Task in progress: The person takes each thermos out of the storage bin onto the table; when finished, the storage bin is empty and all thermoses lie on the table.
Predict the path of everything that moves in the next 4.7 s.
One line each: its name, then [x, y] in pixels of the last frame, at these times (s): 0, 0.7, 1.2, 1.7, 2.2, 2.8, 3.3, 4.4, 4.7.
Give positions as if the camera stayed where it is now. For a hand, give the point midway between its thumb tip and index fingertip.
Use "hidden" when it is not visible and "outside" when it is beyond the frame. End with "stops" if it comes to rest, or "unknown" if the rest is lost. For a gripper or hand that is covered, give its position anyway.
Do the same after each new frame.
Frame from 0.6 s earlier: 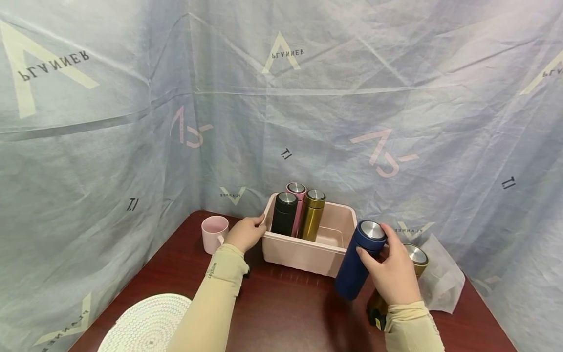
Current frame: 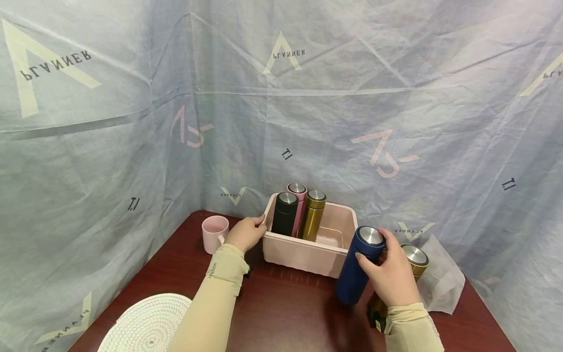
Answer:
right hand: [372, 240] [370, 248] [373, 245] [360, 207] [320, 195] [302, 198] [298, 201] [293, 201] [291, 202]

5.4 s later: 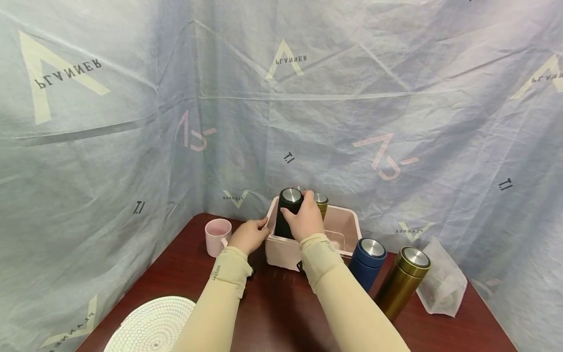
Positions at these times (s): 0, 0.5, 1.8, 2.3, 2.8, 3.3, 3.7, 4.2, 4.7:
black thermos: [288, 213] [293, 210] [310, 204] [323, 211] [328, 224] [328, 232] [328, 240] [329, 248] [327, 256]
right hand: [295, 200] [301, 192] [322, 184] [338, 191] [344, 204] [345, 213] [343, 221] [343, 227] [341, 234]

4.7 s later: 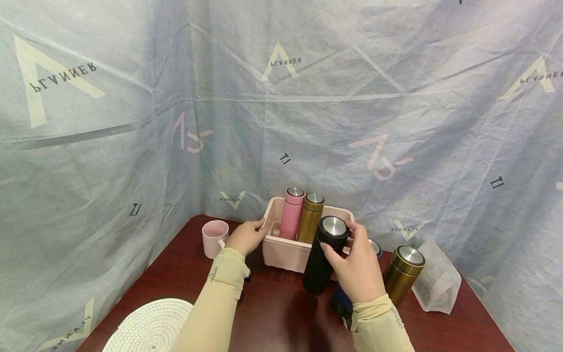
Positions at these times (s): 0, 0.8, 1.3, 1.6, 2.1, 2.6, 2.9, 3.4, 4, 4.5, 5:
black thermos: [324, 255] [323, 261] [319, 264] stops
gold thermos: [311, 218] [311, 218] [311, 218] [311, 218] [311, 218] [311, 218] [311, 218] [311, 218] [311, 218] [311, 218] [298, 215]
right hand: [337, 234] [336, 240] [330, 243] [328, 244] [329, 243] [333, 238] [345, 205] [340, 182] [331, 181] [317, 194] [316, 204]

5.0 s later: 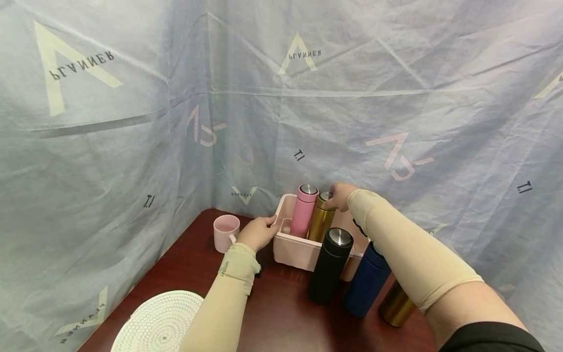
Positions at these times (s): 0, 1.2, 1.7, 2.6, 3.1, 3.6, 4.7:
gold thermos: [322, 217] [339, 197] [355, 185] [394, 179] [416, 182] [439, 192] [454, 272]
right hand: [329, 203] [347, 166] [365, 152] [408, 139] [437, 137] [465, 145] [482, 230]

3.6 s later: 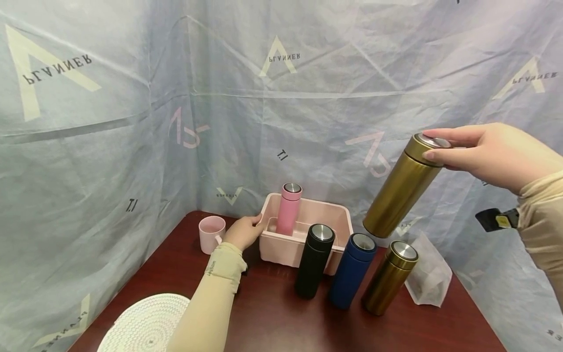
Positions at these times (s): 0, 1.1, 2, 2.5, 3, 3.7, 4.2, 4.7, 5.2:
gold thermos: [405, 186] [419, 257] [398, 297] [392, 305] stops
right hand: [429, 142] [444, 219] [414, 267] [408, 279] [404, 282] [409, 274] [396, 212] [361, 184] [333, 179]

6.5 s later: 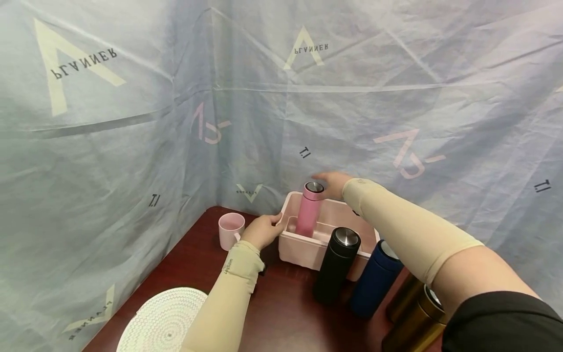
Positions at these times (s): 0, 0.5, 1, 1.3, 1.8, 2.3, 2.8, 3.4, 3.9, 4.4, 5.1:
pink thermos: [310, 208] [309, 209] [310, 211] [312, 210] [316, 202] [328, 189] [349, 175] [372, 169] [395, 171] [408, 176] [413, 197]
right hand: [317, 186] [316, 187] [317, 194] [317, 193] [324, 182] [339, 165] [366, 148] [393, 138] [415, 138] [430, 139] [437, 156]

